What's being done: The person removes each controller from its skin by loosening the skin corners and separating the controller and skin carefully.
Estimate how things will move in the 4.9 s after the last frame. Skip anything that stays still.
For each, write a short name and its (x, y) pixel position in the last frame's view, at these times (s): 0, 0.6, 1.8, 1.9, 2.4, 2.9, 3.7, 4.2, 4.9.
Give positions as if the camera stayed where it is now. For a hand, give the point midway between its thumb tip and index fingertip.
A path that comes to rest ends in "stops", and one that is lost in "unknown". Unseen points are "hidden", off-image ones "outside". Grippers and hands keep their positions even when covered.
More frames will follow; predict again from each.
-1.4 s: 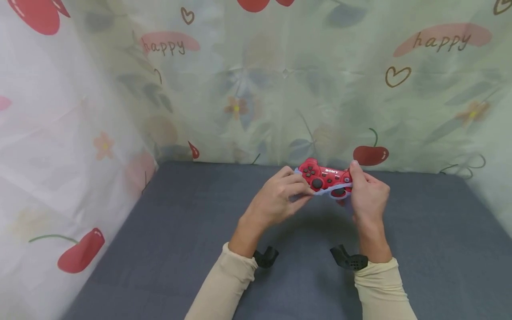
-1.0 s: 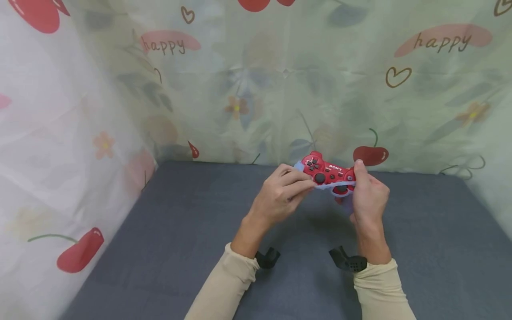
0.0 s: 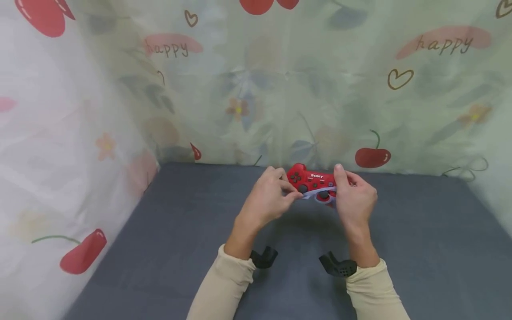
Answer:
red Sony game controller: (315, 182) (316, 181) (326, 180) (326, 179) (326, 179) (322, 177) (305, 177) (296, 174) (296, 175)
light blue silicone controller skin: (316, 193) (316, 192) (323, 189) (323, 189) (323, 190) (320, 188) (305, 188) (296, 183) (296, 185)
left hand: (299, 195) (295, 183) (296, 187) (297, 186) (297, 191) (295, 184) (290, 161) (282, 159) (284, 161)
right hand: (335, 167) (334, 168) (342, 168) (342, 168) (342, 170) (338, 168) (325, 167) (318, 177) (313, 181)

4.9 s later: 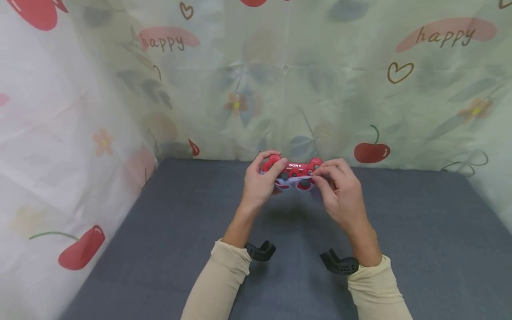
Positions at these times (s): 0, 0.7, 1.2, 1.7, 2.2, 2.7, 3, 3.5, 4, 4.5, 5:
red Sony game controller: (294, 171) (295, 178) (295, 176) (286, 170) (279, 164) (278, 161) (274, 159) (277, 161) (279, 167) (280, 173) (283, 170)
light blue silicone controller skin: (294, 181) (293, 188) (293, 187) (285, 184) (280, 182) (278, 176) (275, 173) (279, 174) (282, 179) (280, 185) (284, 181)
left hand: (282, 157) (285, 162) (287, 161) (274, 154) (264, 149) (264, 148) (260, 146) (263, 148) (267, 150) (269, 156) (271, 156)
right hand: (311, 177) (305, 189) (305, 188) (301, 191) (295, 190) (292, 180) (302, 172) (303, 176) (304, 187) (300, 202) (304, 187)

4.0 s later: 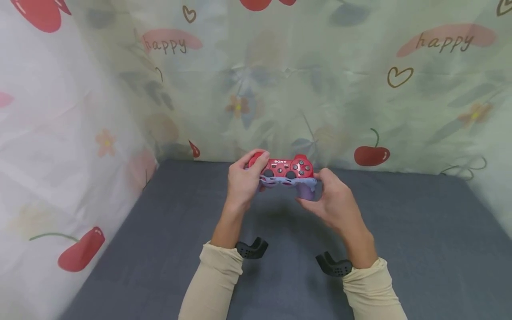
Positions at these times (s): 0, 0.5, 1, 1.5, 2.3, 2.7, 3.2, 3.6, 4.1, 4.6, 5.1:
red Sony game controller: (280, 169) (281, 175) (284, 172) (278, 173) (277, 171) (278, 168) (282, 168) (297, 158) (314, 156) (314, 157) (309, 164)
light blue silicone controller skin: (283, 181) (282, 187) (285, 183) (280, 185) (280, 182) (280, 180) (283, 181) (294, 168) (314, 166) (313, 168) (310, 176)
left hand: (268, 153) (270, 158) (272, 158) (265, 157) (263, 158) (264, 156) (267, 157) (274, 159) (289, 168) (286, 176) (286, 188)
right hand: (305, 190) (301, 204) (305, 189) (304, 206) (306, 209) (310, 203) (302, 187) (315, 181) (331, 177) (330, 180) (329, 186)

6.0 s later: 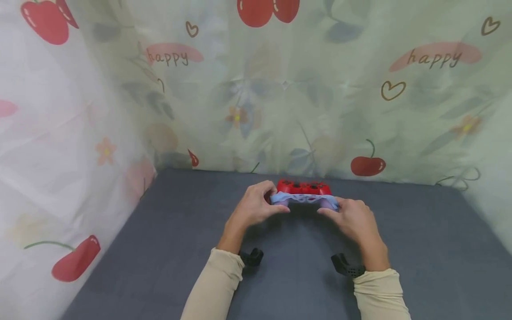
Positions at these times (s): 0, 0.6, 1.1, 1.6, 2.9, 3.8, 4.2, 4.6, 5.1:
red Sony game controller: (304, 188) (298, 194) (296, 197) (297, 200) (297, 192) stops
light blue silicone controller skin: (304, 198) (298, 203) (297, 206) (297, 210) (296, 214) (291, 213) stops
left hand: (281, 204) (276, 202) (275, 205) (275, 211) (274, 212) (275, 207) (274, 208) (272, 205) (276, 208)
right hand: (325, 211) (318, 210) (315, 214) (317, 219) (310, 221) (303, 223) stops

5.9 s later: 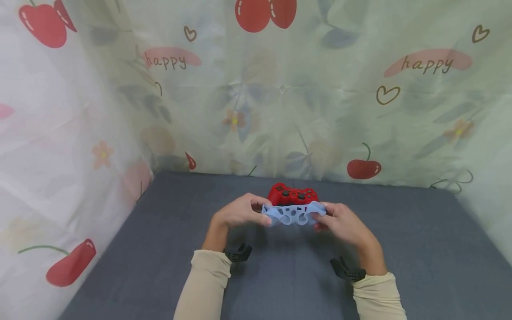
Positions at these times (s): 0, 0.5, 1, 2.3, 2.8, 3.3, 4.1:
light blue silicone controller skin: (294, 213) (291, 212) (291, 210) (292, 202) (292, 205) (289, 203) (289, 228)
left hand: (273, 217) (276, 204) (279, 203) (277, 190) (277, 191) (273, 189) (271, 216)
right hand: (309, 216) (303, 216) (303, 212) (308, 206) (307, 207) (307, 206) (307, 222)

